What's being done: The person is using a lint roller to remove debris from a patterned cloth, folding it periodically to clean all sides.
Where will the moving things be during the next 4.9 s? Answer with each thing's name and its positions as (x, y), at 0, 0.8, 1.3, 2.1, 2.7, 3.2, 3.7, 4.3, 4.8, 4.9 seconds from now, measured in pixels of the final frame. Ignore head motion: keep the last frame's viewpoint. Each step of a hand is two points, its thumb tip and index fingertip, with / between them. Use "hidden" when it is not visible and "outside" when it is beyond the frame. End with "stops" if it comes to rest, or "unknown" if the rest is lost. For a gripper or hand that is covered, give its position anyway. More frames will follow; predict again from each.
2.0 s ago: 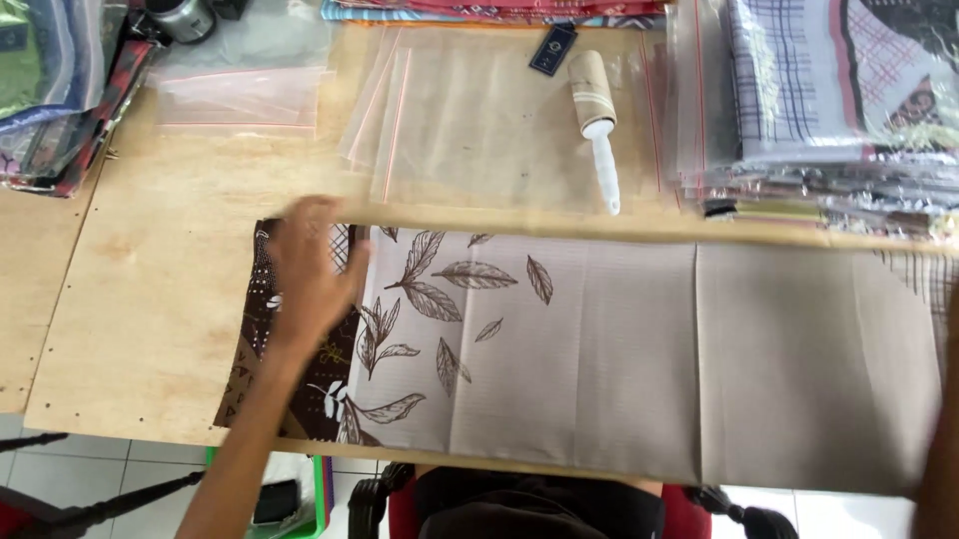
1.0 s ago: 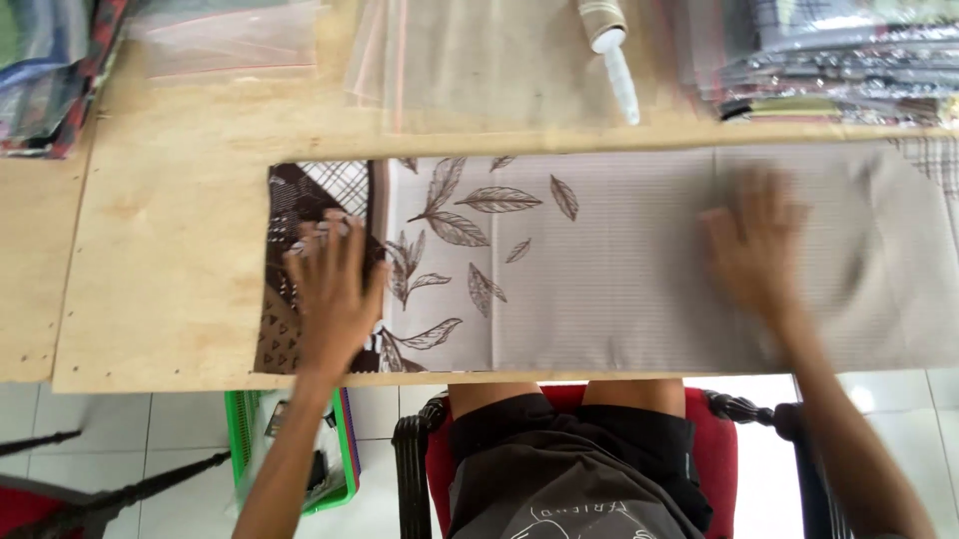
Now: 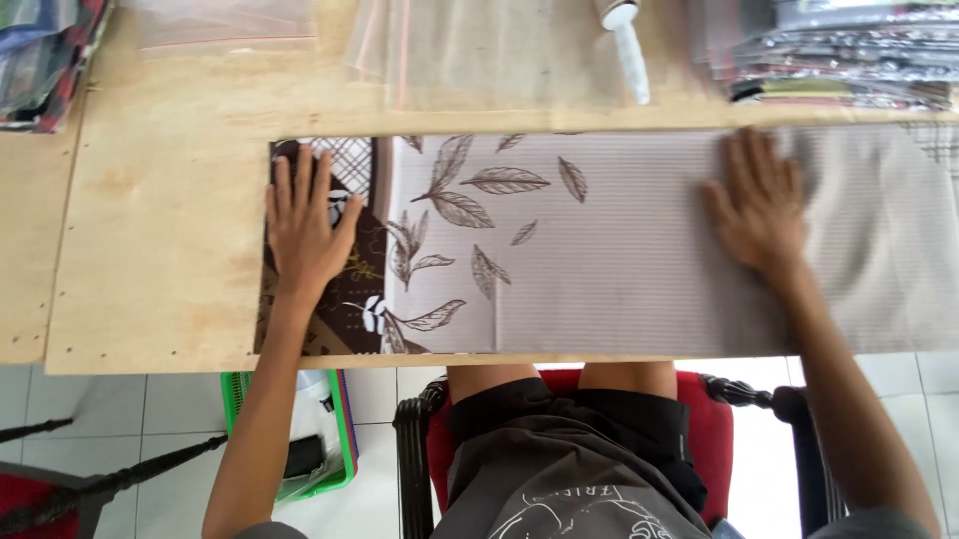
white-handled lint roller: (619, 18) (616, 12) (334, 228) (319, 145) (311, 134) (331, 215) (325, 342) (328, 247) (342, 251) (346, 266)
left hand: (361, 195)/(326, 149) (366, 317)/(338, 258) (353, 351)/(345, 300) (303, 353)/(283, 308) (287, 337)/(262, 296) (204, 160)/(213, 146) (264, 188)/(282, 163) (262, 183)/(284, 161) (281, 189)/(299, 161) (281, 187)/(301, 157)
right hand: (708, 188)/(736, 137) (617, 52)/(618, 39) (343, 246)/(328, 226) (318, 172)/(307, 156) (312, 162)/(299, 144) (327, 230)/(320, 211) (326, 346)/(312, 327) (339, 261)/(319, 242) (347, 273)/(354, 263) (355, 291)/(362, 286)

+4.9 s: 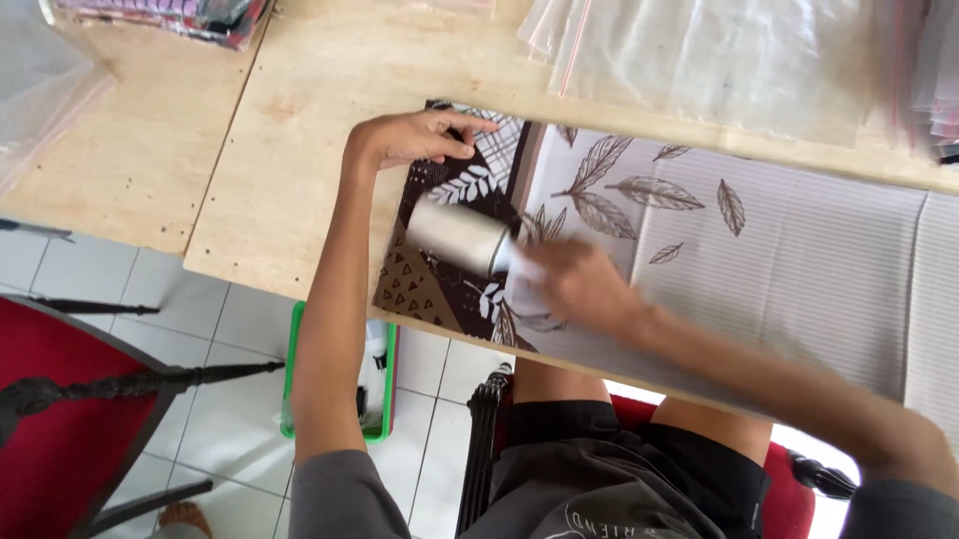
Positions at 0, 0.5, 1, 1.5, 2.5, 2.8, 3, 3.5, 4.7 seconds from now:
white-handled lint roller: (484, 246) (623, 199) (648, 101) (575, 181) outside outside outside outside (662, 181)
beige and brown leaf-patterned cloth: (817, 304) (817, 304) (826, 308) (835, 309) (857, 322) (844, 312) (841, 309) (841, 307) (836, 303)
left hand: (471, 154)/(493, 129) (472, 123)/(464, 85) (469, 111)/(464, 110) (539, 162)/(537, 120) (543, 126)/(552, 97) (514, 100)/(521, 103) (507, 99)/(513, 95) (489, 102)/(491, 96) (596, 139)/(600, 104)
right hand: (520, 278)/(525, 274) (643, 256)/(651, 230) (659, 148)/(672, 130) (589, 232)/(584, 211) outside outside outside outside (652, 225)/(632, 221)

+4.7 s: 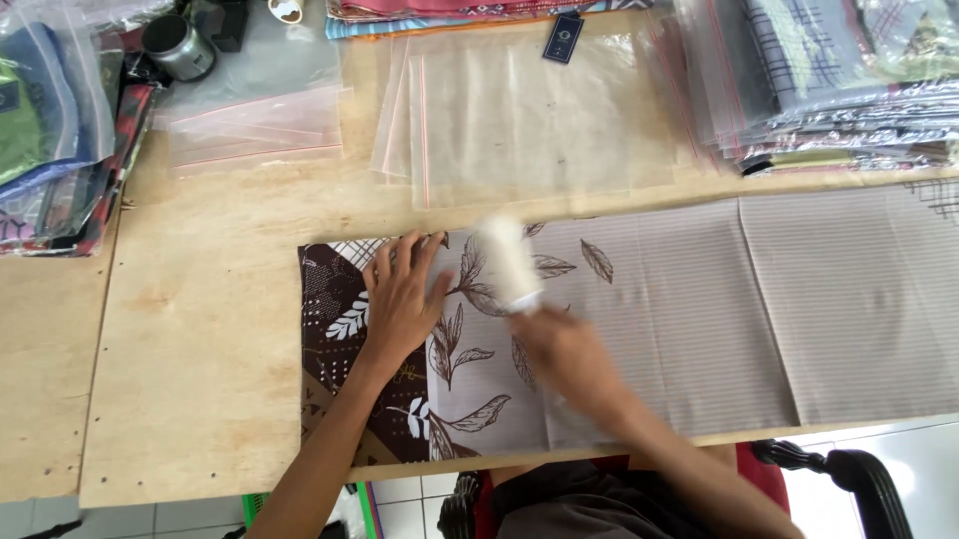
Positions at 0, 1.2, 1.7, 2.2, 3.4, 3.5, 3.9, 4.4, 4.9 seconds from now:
white-handled lint roller: (517, 287) (708, 315) (569, 429) (542, 460) (735, 350) (625, 342) (753, 279) (662, 252) (602, 282)
left hand: (449, 271)/(442, 239) (457, 290)/(449, 249) (461, 384)/(453, 334) (481, 390)/(459, 334) (531, 333)/(517, 288) (538, 297)/(538, 257) (529, 269)/(528, 223) (527, 263)/(522, 218) (527, 266)/(523, 212)
right hand: (523, 329)/(505, 330) (694, 356)/(679, 356) (563, 485)/(554, 481) (547, 521)/(534, 526) (719, 406)/(695, 387) (631, 400)/(610, 380) (742, 325)/(727, 317) (680, 302)/(669, 295) (625, 324)/(601, 319)

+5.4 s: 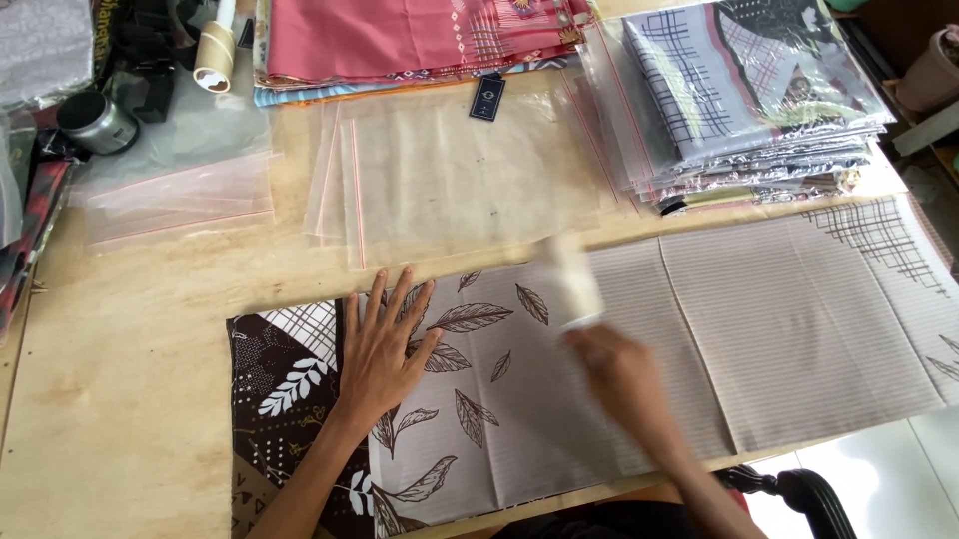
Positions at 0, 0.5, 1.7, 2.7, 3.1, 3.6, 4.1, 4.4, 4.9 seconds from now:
white-handled lint roller: (578, 304) (650, 285) (457, 302) (313, 360) (322, 374) (247, 400) (227, 388) (258, 431) (258, 488)
left hand: (440, 329)/(434, 281) (437, 331)/(432, 281) outside/(557, 492) outside/(519, 532) outside/(360, 503) outside/(289, 499) (186, 496)/(214, 486) (188, 377)/(242, 359) (190, 366)/(239, 341)
right hand: (582, 347)/(565, 348) (644, 325)/(631, 321) (484, 318)/(481, 293) (351, 368)/(340, 345) (356, 377)/(354, 364) (280, 398)/(276, 384) (272, 400)/(262, 382) (296, 436)/(292, 422) (301, 511)/(297, 490)

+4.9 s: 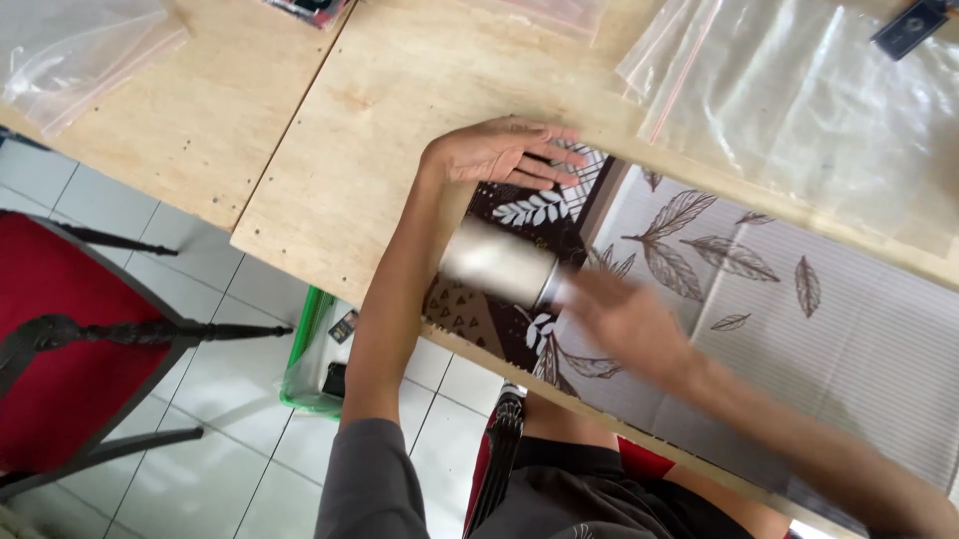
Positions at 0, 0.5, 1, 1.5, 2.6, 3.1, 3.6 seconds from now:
white-handled lint roller: (529, 274) (519, 301) (516, 312) (522, 320) (597, 236) (617, 252) (653, 275)
left hand: (550, 129)/(580, 134) (565, 167)/(566, 148) (561, 165)/(563, 149) (566, 167)/(567, 154) (591, 182)/(577, 155) (595, 180)/(578, 158) (606, 178)/(596, 152)
right hand: (557, 317)/(557, 298) (550, 324)/(559, 322) (552, 325)/(571, 344) (548, 332)/(579, 362) (625, 275)/(631, 258) (646, 283)/(648, 263) (690, 311)/(676, 306)

